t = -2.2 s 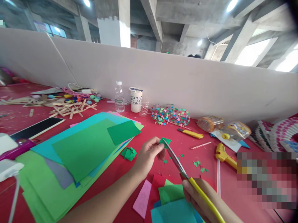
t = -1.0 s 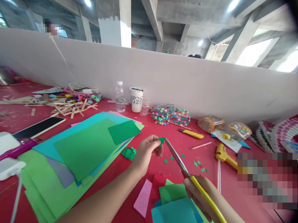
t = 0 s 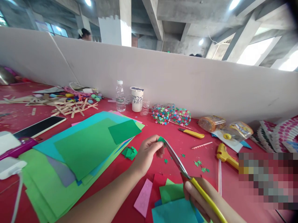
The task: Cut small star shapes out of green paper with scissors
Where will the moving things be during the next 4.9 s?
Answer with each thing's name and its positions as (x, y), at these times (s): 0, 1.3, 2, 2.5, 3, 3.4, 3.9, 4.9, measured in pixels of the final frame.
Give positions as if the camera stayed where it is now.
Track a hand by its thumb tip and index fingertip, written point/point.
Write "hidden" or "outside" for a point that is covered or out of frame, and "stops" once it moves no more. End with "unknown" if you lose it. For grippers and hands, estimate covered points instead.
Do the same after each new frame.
left hand: (162, 143)/(164, 150) (161, 141)/(160, 147) (161, 142)/(161, 148) (161, 141)/(161, 148) (161, 140)/(161, 146) (164, 144)/(164, 150) (166, 145)/(165, 151) (161, 140)/(160, 144)
right hand: (183, 179)/(187, 197) (180, 178)/(188, 199) (179, 177)/(189, 198) (178, 179)/(190, 198) (179, 176)/(189, 197) (184, 177)/(189, 197) (183, 176)/(189, 198) (177, 178)/(190, 194)

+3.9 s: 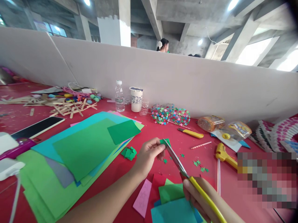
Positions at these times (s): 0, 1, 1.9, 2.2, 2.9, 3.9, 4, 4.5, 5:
small dark green paper piece: (165, 142) (161, 139) stops
left hand: (165, 145)/(164, 152) (160, 140)/(159, 144) (161, 139)/(161, 147) (161, 140)/(161, 147) (161, 140)/(161, 148) (160, 141)/(160, 148) (160, 141)/(160, 148) (159, 139)/(158, 144) (160, 141)/(159, 146)
right hand: (182, 176)/(188, 198) (177, 178)/(189, 194) (180, 178)/(185, 196) (181, 177)/(186, 196) (179, 176)/(191, 198) (177, 177)/(188, 198) (177, 177)/(188, 198) (176, 179)/(188, 199) (180, 177)/(188, 198)

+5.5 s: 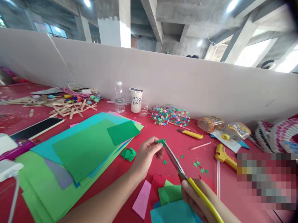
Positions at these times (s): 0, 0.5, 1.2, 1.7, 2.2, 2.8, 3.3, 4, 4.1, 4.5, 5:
right hand: (182, 176)/(186, 199) (178, 177)/(187, 200) (178, 176)/(188, 200) (176, 178)/(188, 198) (175, 178)/(187, 196) (177, 179)/(186, 197) (181, 181)/(186, 198) (178, 179)/(188, 199) stops

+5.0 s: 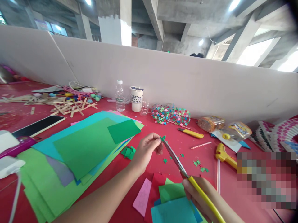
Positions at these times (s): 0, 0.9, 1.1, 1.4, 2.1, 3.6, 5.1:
yellow-handled scissors: (188, 176) (188, 176) (188, 176) (187, 176) (187, 177) (186, 176) (191, 154)
left hand: (161, 140)/(161, 144) (160, 140)/(160, 144) (160, 140)/(160, 144) (160, 140)/(159, 143) (163, 142)/(162, 147) (165, 143)/(164, 146) (136, 139)/(137, 135)
right hand: (177, 176)/(187, 197) (177, 177)/(190, 196) (176, 178)/(190, 196) (176, 178)/(188, 198) (183, 177)/(186, 198) (176, 175)/(187, 197) (196, 161)/(198, 162)

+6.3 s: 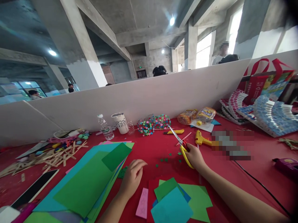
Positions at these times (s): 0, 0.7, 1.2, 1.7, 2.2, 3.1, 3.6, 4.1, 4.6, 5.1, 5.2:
yellow-handled scissors: (182, 145) (191, 141) (185, 142) (196, 138) (189, 141) (187, 142) (187, 142) (187, 143) (194, 140) (170, 146) (172, 148)
green paper square: (165, 188) (165, 188) (165, 188) (168, 186) (165, 179) (161, 177) (151, 166) (153, 159) (152, 161) (155, 159) (156, 160)
teal paper square: (171, 208) (171, 208) (171, 208) (172, 208) (166, 202) (170, 206) stops
dark blue paper square: (180, 195) (180, 195) (180, 195) (180, 195) (180, 201) (175, 189) stops
left hand: (142, 167)/(149, 166) (162, 163)/(170, 161) (165, 192)/(165, 186) (163, 197)/(163, 185) (163, 188)/(161, 181) (154, 173)/(156, 172) (146, 162)/(145, 162) (148, 157)/(146, 157) (149, 159)/(146, 160) (149, 162)/(148, 159) (149, 162)/(149, 159)
right hand: (180, 149)/(181, 146) (185, 141)/(186, 140) (183, 144)/(183, 142) (187, 140)/(187, 137) (184, 142)/(184, 140) (183, 143)/(184, 145) (185, 147)/(190, 150) (185, 146)/(189, 149) (186, 141)/(189, 148) (173, 153)/(177, 153) (173, 154)/(177, 155)

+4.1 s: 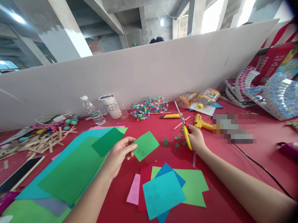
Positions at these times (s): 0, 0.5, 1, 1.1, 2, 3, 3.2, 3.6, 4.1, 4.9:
yellow-handled scissors: (185, 127) (193, 125) (165, 131) (167, 133) (175, 138) (169, 155) (168, 155) (168, 155) (168, 154) (171, 147)
green paper square: (145, 146) (144, 147) (146, 145) (147, 146) (158, 147) (134, 131) (138, 132) (141, 134) (147, 137) (159, 157)
left hand: (138, 144)/(137, 143) (140, 146)/(138, 146) (141, 148)/(140, 145) (141, 149)/(141, 145) (152, 148)/(152, 144) (135, 140)/(135, 142) (139, 141)/(140, 142) (141, 142)/(142, 144) (145, 145)/(147, 148) (158, 158)/(157, 163)
right hand: (182, 131)/(187, 134) (184, 126)/(187, 132) (168, 138)/(173, 138) (168, 139)/(172, 140) (168, 143)/(174, 146) (164, 160)/(177, 163) (162, 161)/(175, 166) (162, 163)/(174, 167) (160, 161)/(174, 165) (163, 155)/(171, 159)

